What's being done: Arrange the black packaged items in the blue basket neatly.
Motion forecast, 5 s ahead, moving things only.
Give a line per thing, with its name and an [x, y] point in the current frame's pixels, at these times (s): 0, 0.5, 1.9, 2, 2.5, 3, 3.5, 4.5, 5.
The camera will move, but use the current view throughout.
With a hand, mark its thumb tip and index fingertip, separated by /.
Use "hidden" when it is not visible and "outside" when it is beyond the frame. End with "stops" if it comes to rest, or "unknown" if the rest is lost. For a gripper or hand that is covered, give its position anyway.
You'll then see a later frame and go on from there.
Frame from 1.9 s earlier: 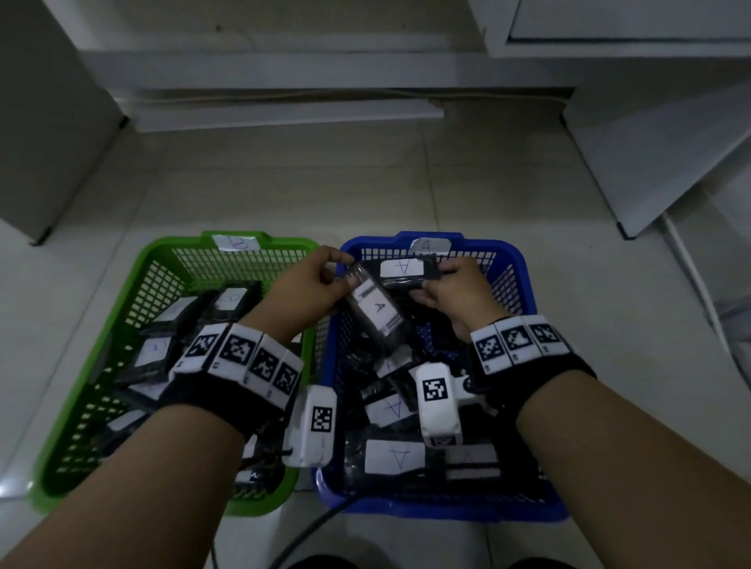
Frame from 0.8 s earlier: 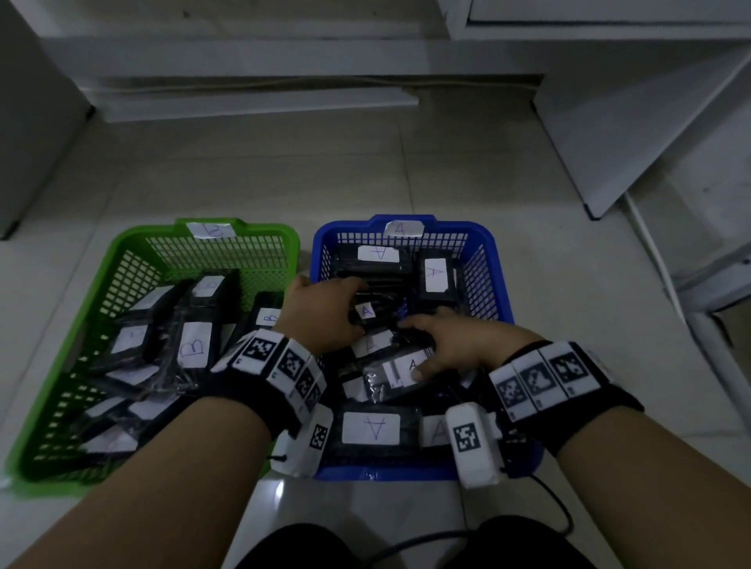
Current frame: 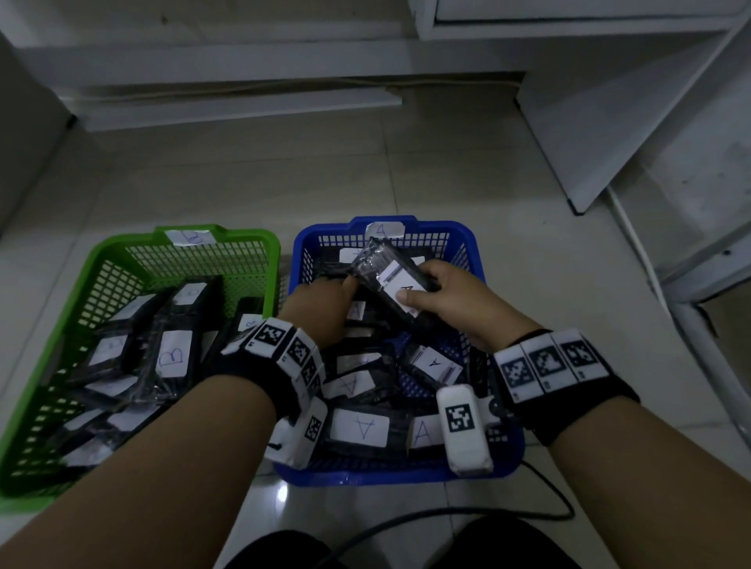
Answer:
black packet with white A label: [349, 257] [349, 257] [372, 257] [358, 257] [355, 263] [359, 264] [355, 270] stops
black packet with A label and barcode: [395, 282] [418, 276] [434, 272] [401, 290] [350, 328] [351, 315] [356, 313] [346, 320] [346, 320]
black packet with white A label: [352, 385] [352, 385] [352, 385] [352, 385] [352, 385] [352, 385] [347, 388] [329, 386] [329, 386]
left hand: [347, 324]/[352, 286] [351, 336]/[357, 285] [354, 256]/[366, 256] [333, 255]/[347, 255] [330, 351]/[347, 306] [330, 303]/[338, 283] [330, 339]/[346, 299] [353, 432]/[349, 408] [334, 347]/[338, 341]
right hand: [397, 294]/[405, 279] [419, 285]/[427, 275] [448, 279]/[441, 258] [423, 290]/[417, 268] [376, 324]/[365, 302] [382, 309]/[380, 288] [364, 406]/[365, 367] [459, 379]/[451, 347] [441, 325]/[445, 288]

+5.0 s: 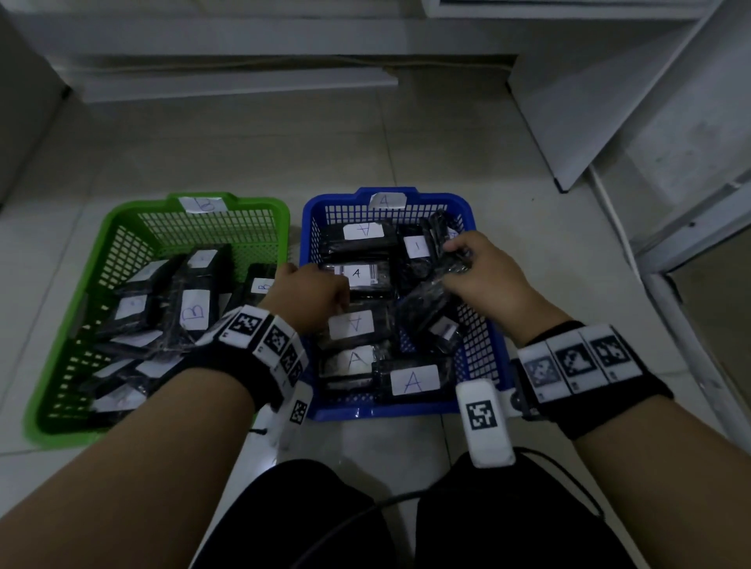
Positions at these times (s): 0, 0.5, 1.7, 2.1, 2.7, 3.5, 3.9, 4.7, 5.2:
black packet with A label and barcode: [442, 330] [442, 330] [442, 330] [442, 330] [442, 330] [442, 330] [442, 330] [430, 321] [479, 305]
black packet with white A label: [415, 380] [415, 380] [428, 375] [416, 380] [429, 362] [451, 314] [443, 322] [396, 290] [433, 316]
black packet with white A label: [353, 325] [353, 325] [360, 335] [362, 320] [359, 329] [362, 350] [365, 340] stops
black packet with white A label: [427, 299] [397, 317] hidden hidden hidden hidden hidden hidden hidden
left hand: [344, 304]/[348, 299] [342, 292]/[350, 271] [343, 366]/[358, 312] [354, 354]/[361, 293] [347, 365]/[357, 304] [341, 384]/[361, 325] [371, 348]/[372, 325] [392, 285]/[375, 249] [428, 312]/[411, 269]
right hand: [443, 281]/[446, 249] [417, 308]/[418, 281] [432, 388]/[420, 347] [415, 394]/[404, 358] [425, 366]/[420, 356] [450, 323]/[450, 319] [439, 327]/[434, 316] [434, 336]/[430, 338] [477, 310]/[473, 293]

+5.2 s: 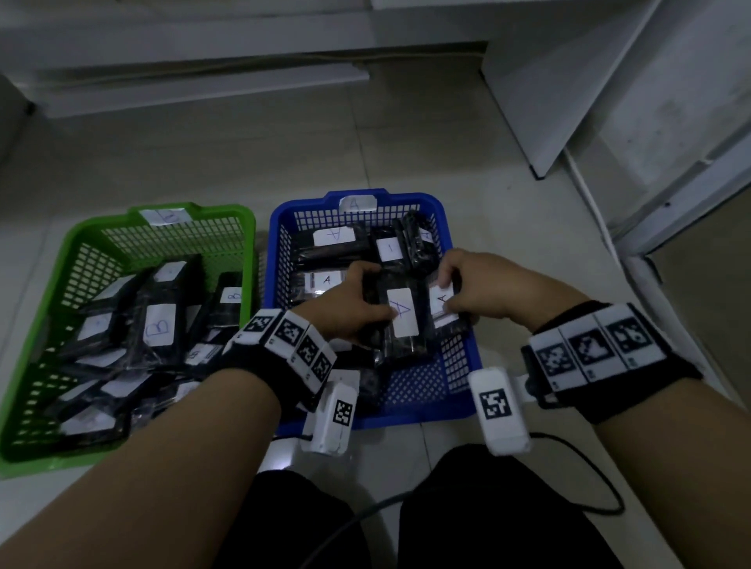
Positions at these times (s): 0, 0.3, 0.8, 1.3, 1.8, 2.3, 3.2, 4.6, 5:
black packet with A label and barcode: [442, 303] [459, 301] [439, 305] [423, 325] [411, 324] [378, 293] [372, 320] [335, 291] [350, 293]
black packet with white A label: [402, 316] [428, 325] [412, 325] [404, 335] [409, 335] [415, 335] [406, 325] stops
left hand: [395, 312]/[378, 269] [423, 324]/[404, 282] [400, 322]/[388, 319] [390, 323]/[393, 317] [416, 278]/[402, 292] [370, 268]/[371, 253] [361, 299]/[360, 282] [321, 262]/[316, 261] [334, 265]/[324, 264]
right hand: [444, 307]/[439, 290] [469, 298]/[456, 285] [453, 306]/[431, 259] [433, 306]/[418, 288] [413, 319]/[412, 282] [420, 330]/[410, 299] [431, 350]/[435, 352] [409, 312]/[401, 298] [415, 371]/[413, 352]

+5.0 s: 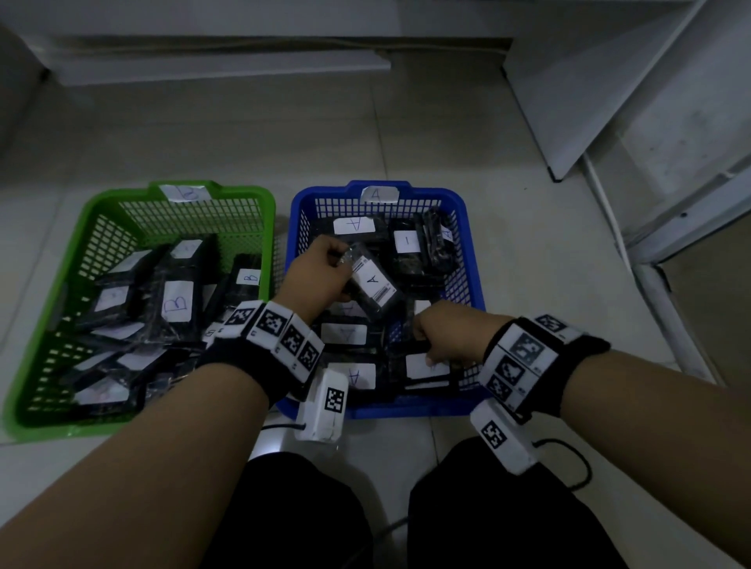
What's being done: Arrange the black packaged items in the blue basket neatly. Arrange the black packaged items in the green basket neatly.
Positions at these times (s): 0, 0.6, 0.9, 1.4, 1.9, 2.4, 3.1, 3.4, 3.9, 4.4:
black packet with A label and barcode: [371, 282] [404, 289] [423, 315] [430, 317] [439, 320] stops
black packet with white A label: [420, 317] [426, 329] hidden hidden hidden hidden [399, 322] [397, 320] [397, 320] hidden
left hand: [356, 253]/[346, 252] [375, 269]/[375, 258] [392, 286]/[401, 279] [353, 371]/[373, 355] [359, 285]/[361, 288] [360, 293]/[382, 284] [379, 312]/[392, 303] [360, 272]/[366, 253] [338, 276]/[334, 251] [212, 273]/[222, 262]
right hand: [429, 363]/[426, 345] [412, 292]/[423, 273] [441, 310]/[431, 305] [412, 341]/[414, 333] [438, 256]/[433, 231] [406, 321]/[393, 304] [421, 304]/[395, 294] [440, 258]/[424, 249] [419, 288]/[396, 266] [348, 271]/[336, 242]

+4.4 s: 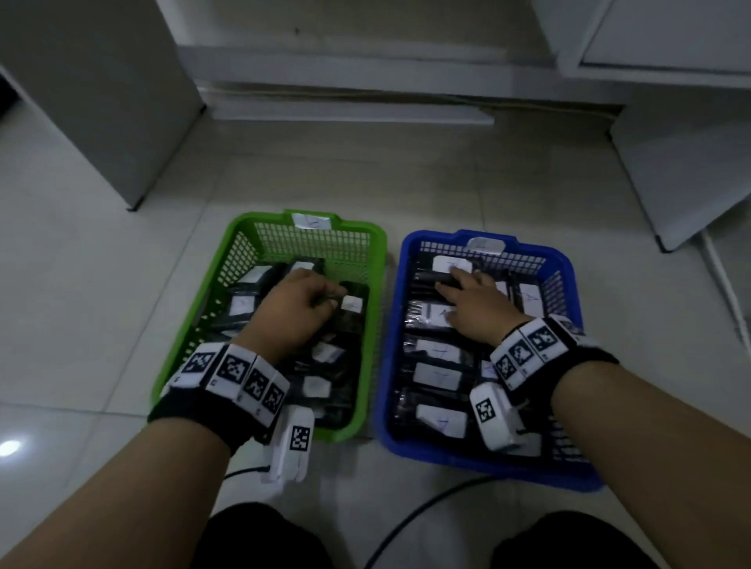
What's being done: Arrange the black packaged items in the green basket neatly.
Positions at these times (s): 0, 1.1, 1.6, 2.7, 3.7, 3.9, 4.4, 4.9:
black packet with white B label: [255, 277] [255, 277] [265, 283] [242, 232] [275, 266] [274, 260] stops
black packet with white B label: [304, 269] [304, 269] [302, 278] [288, 266] hidden hidden hidden hidden
black packet with white B label: [351, 305] [351, 305] hidden hidden hidden hidden [333, 300] [324, 273]
black packet with white B label: [303, 319] [303, 319] [303, 319] [303, 319] [303, 319] [303, 319] [302, 320] [286, 288]
left hand: [339, 300]/[347, 291] [223, 337]/[223, 321] [241, 287]/[254, 280] [230, 253]/[220, 229] [273, 293]/[282, 293] [279, 292]/[291, 279] [304, 312]/[305, 281] [282, 266]/[283, 253]
right hand: [450, 315]/[439, 285] [325, 361]/[317, 351] [298, 278]/[315, 268] [301, 264]/[286, 250] [314, 272]/[303, 268] [344, 289]/[343, 289] [331, 281]/[322, 273] [339, 294]/[333, 293]

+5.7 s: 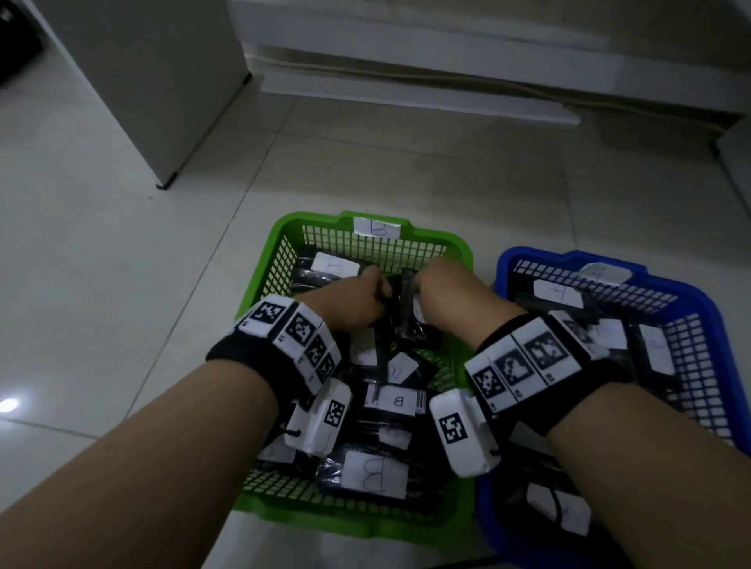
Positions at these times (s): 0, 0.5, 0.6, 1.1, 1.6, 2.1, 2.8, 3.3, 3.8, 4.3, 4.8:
black packet with white B label: [414, 309] [417, 292] [415, 289] [429, 308] [424, 308] [418, 289] [418, 289] [418, 289] [418, 289] hidden hidden
black packet with white B label: [364, 347] [364, 347] [364, 347] [364, 347] [364, 347] [366, 346] [335, 321] [371, 318] [357, 336] [378, 313] [397, 258]
left hand: [381, 307]/[385, 293] [392, 310]/[393, 291] [392, 307]/[401, 290] [418, 309]/[416, 288] [384, 293]/[389, 289] [334, 311]/[339, 297] [329, 282]/[320, 273] [321, 323]/[308, 304] [311, 338]/[296, 318] [300, 315]/[300, 305] [328, 300]/[332, 289]
right hand: [427, 305]/[431, 311] [408, 325]/[399, 310] [409, 319]/[399, 313] [461, 299]/[435, 267] [436, 295]/[417, 275] [365, 379]/[365, 311] [371, 269]/[375, 277] [367, 309]/[379, 319] [353, 345]/[355, 328] [381, 326]/[364, 310] [405, 269]/[386, 248]

